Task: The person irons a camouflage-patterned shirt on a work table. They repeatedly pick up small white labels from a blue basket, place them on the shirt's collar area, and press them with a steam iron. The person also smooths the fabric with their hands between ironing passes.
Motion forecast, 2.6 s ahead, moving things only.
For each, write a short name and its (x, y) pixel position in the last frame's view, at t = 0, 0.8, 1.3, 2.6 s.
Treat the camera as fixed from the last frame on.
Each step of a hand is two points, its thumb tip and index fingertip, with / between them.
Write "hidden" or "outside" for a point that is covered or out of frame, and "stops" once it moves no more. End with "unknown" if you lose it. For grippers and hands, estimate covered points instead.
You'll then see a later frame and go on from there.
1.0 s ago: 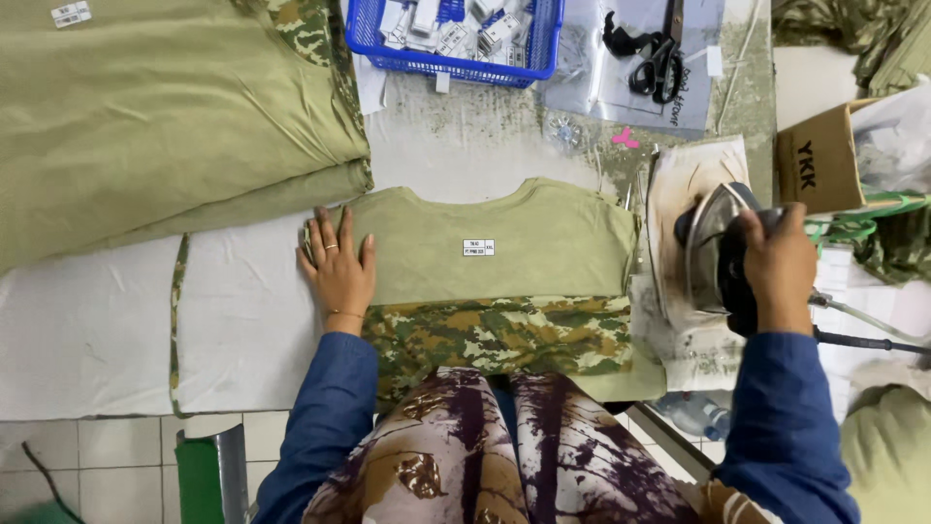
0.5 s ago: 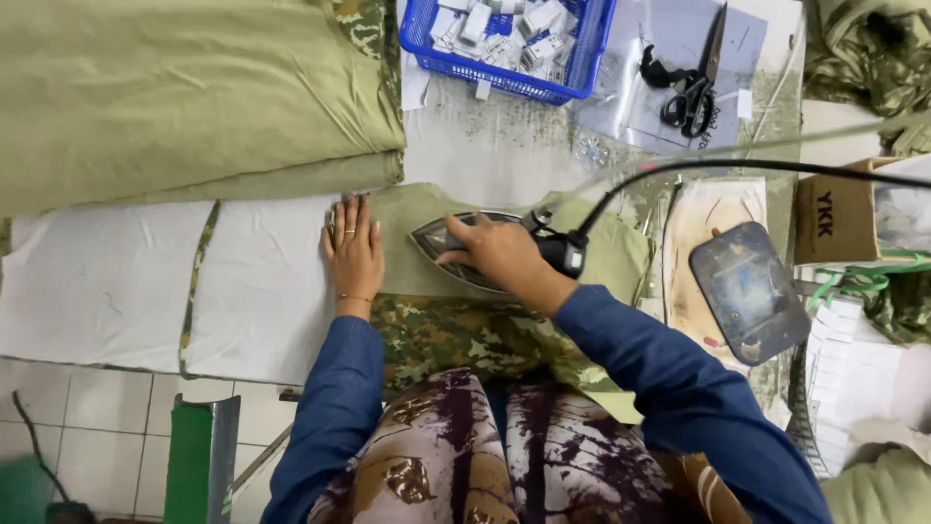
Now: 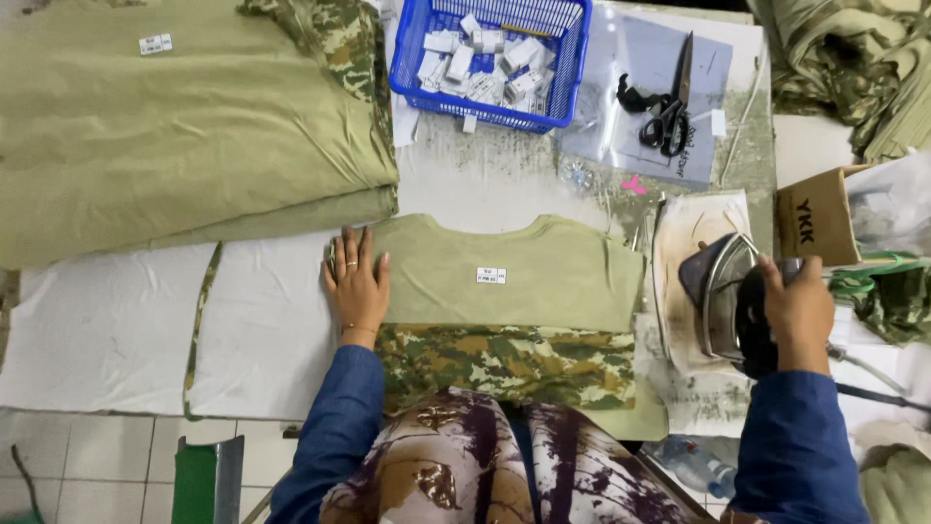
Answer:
bundle of white labels: hidden (521, 58) (596, 84) (580, 178)
left hand: (387, 259)/(368, 233) (387, 251)/(367, 227) (386, 255)/(369, 232) (399, 355)/(393, 342)
right hand: (763, 257)/(798, 269) (489, 95)/(492, 83) (596, 95)/(600, 80) (597, 361)/(592, 349)

